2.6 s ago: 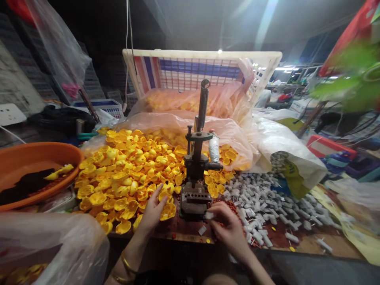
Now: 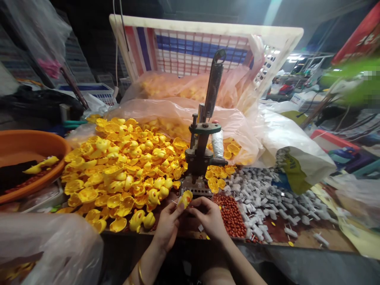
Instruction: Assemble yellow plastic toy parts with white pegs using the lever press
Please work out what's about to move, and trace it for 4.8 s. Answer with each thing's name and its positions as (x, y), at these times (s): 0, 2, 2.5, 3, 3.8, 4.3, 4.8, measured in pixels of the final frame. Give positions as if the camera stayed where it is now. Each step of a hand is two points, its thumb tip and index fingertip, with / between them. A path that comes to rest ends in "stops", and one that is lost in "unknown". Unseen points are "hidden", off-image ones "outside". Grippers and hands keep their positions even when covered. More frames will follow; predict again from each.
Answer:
yellow plastic toy shell: hidden hidden (178, 209) (191, 208) (186, 207) (184, 209) (188, 209)
white peg mechanism: hidden hidden (248, 185) (213, 205) (202, 212) (196, 211) (207, 226)
right hand: (191, 207)/(191, 208) (244, 180)/(243, 177) (251, 181)/(250, 176) (216, 207)/(216, 194) (203, 212)/(202, 206) (197, 213)/(198, 203) (206, 206)/(206, 207)

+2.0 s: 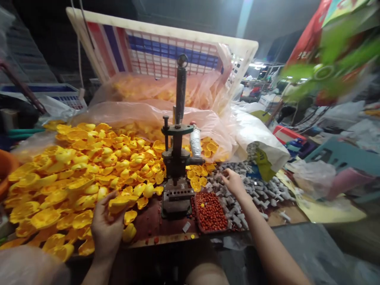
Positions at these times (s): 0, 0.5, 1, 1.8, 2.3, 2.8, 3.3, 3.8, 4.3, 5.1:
yellow plastic toy shell: hidden (160, 216) (174, 213) (167, 212) (165, 215) (169, 214) (171, 213) (173, 217) (169, 206) (168, 201)
white peg mechanism: hidden (226, 181) (193, 206) (183, 214) (177, 214) (189, 227) (179, 230) (173, 229) (168, 213) (169, 206)
right hand: (223, 177)/(222, 174) (228, 177)/(228, 173) (196, 207)/(197, 194) (183, 215)/(183, 208) (178, 216)/(179, 206) (187, 208)/(187, 209) (181, 226)/(180, 222) (178, 224)/(181, 218) (203, 207)/(199, 208) (177, 209)/(173, 208)

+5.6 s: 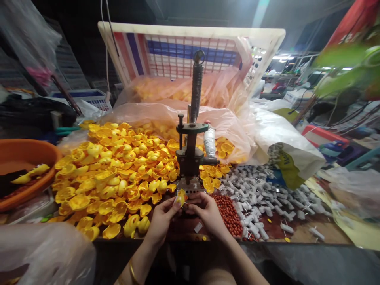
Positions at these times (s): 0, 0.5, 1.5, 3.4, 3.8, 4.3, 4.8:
yellow plastic toy shell: (180, 198) (182, 185) (184, 185) hidden hidden hidden hidden
yellow plastic toy shell: hidden hidden hidden hidden (162, 187) (178, 204) (189, 200)
white peg mechanism: (182, 199) (181, 186) (183, 186) hidden hidden hidden hidden
white peg mechanism: hidden hidden hidden hidden (208, 183) (200, 195) (192, 208)
left hand: (182, 202)/(182, 197) (187, 190)/(186, 186) (187, 188)/(187, 183) unknown
right hand: (188, 205)/(189, 201) (206, 182)/(204, 179) (208, 180)/(206, 179) (220, 186)/(223, 186) (210, 182)/(210, 183) (183, 206)/(188, 208) (190, 207)/(195, 205)

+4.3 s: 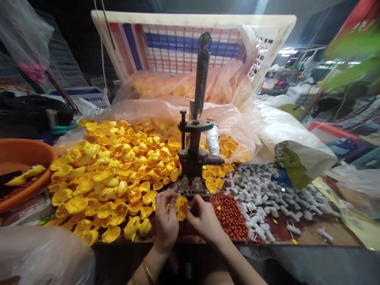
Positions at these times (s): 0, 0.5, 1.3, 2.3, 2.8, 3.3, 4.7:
press lever with wrapped handle: (213, 139) (213, 139) (213, 139) (213, 139) (221, 126) (213, 139) (213, 139)
yellow plastic toy shell: (180, 207) (192, 202) (179, 193) (188, 186) (187, 186) hidden hidden
white peg mechanism: (204, 196) (195, 210) (175, 197) (186, 188) (184, 185) hidden hidden
left hand: (172, 198)/(177, 197) (182, 213)/(175, 193) (180, 200)/(176, 195) (190, 191)/(190, 184) (192, 189)/(190, 187) unknown
right hand: (186, 209)/(190, 211) (193, 210)/(198, 207) (219, 200)/(215, 200) (222, 142)/(218, 147) (228, 110)/(221, 118) (232, 182)/(234, 181) (201, 213)/(187, 202)

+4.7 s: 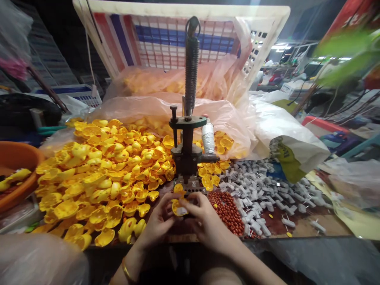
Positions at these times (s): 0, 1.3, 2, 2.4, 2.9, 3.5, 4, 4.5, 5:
press lever with wrapped handle: (208, 136) (208, 136) (212, 124) (209, 130) (209, 137) stops
yellow plastic toy shell: (179, 201) (178, 194) (186, 185) (183, 184) hidden hidden hidden hidden hidden
yellow plastic toy shell: hidden hidden hidden hidden hidden (146, 193) (188, 212) (181, 204) (173, 195)
white peg mechanism: (182, 211) (173, 198) (184, 188) hidden hidden hidden hidden hidden hidden
white peg mechanism: hidden hidden hidden hidden hidden (215, 184) (195, 205) (183, 218) (173, 199)
left hand: (181, 215)/(179, 198) (177, 201)/(177, 196) (184, 189)/(186, 189) (186, 187)/(186, 186) (155, 179)/(152, 172) (151, 186)/(148, 189) (193, 226)/(189, 200) (184, 219)/(175, 207) (177, 203)/(175, 193)
right hand: (197, 212)/(183, 201) (186, 201)/(183, 199) (221, 106)/(212, 115) (215, 106)/(208, 115) (232, 185)/(230, 184) (214, 186)/(212, 180) (192, 201)/(192, 196) (186, 221)/(181, 219) (229, 203)/(226, 205)

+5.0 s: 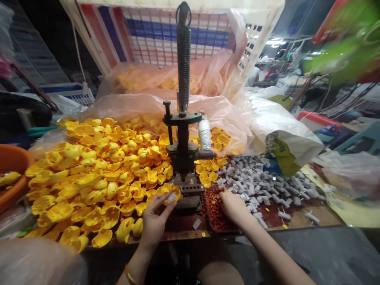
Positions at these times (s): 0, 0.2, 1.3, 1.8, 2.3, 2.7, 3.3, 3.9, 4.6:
press lever with wrapped handle: (205, 134) (205, 134) (205, 134) (215, 119) (205, 134) stops
yellow plastic toy shell: (170, 193) (174, 191) (180, 183) (181, 181) hidden hidden hidden hidden hidden
yellow plastic toy shell: hidden hidden hidden hidden (155, 199) (170, 197) (180, 199) (171, 194) (173, 190)
white peg mechanism: (170, 198) (170, 195) (179, 184) (178, 181) hidden hidden hidden hidden hidden
white peg mechanism: hidden hidden hidden hidden hidden (201, 186) (182, 209) (172, 203) hidden
left hand: (174, 201)/(172, 191) (174, 199)/(172, 192) (182, 186)/(184, 184) (184, 184)/(184, 186) (150, 200)/(143, 185) (176, 205)/(168, 187) (177, 210)/(180, 189) (178, 204)/(176, 191) (169, 195)/(170, 193)
right hand: (227, 199)/(223, 201) (219, 197)/(216, 199) (209, 142)/(206, 148) (217, 96)/(207, 112) (223, 182)/(222, 181) (203, 186)/(199, 183) (188, 212)/(179, 205) (205, 204)/(197, 196) (211, 197)/(206, 196)

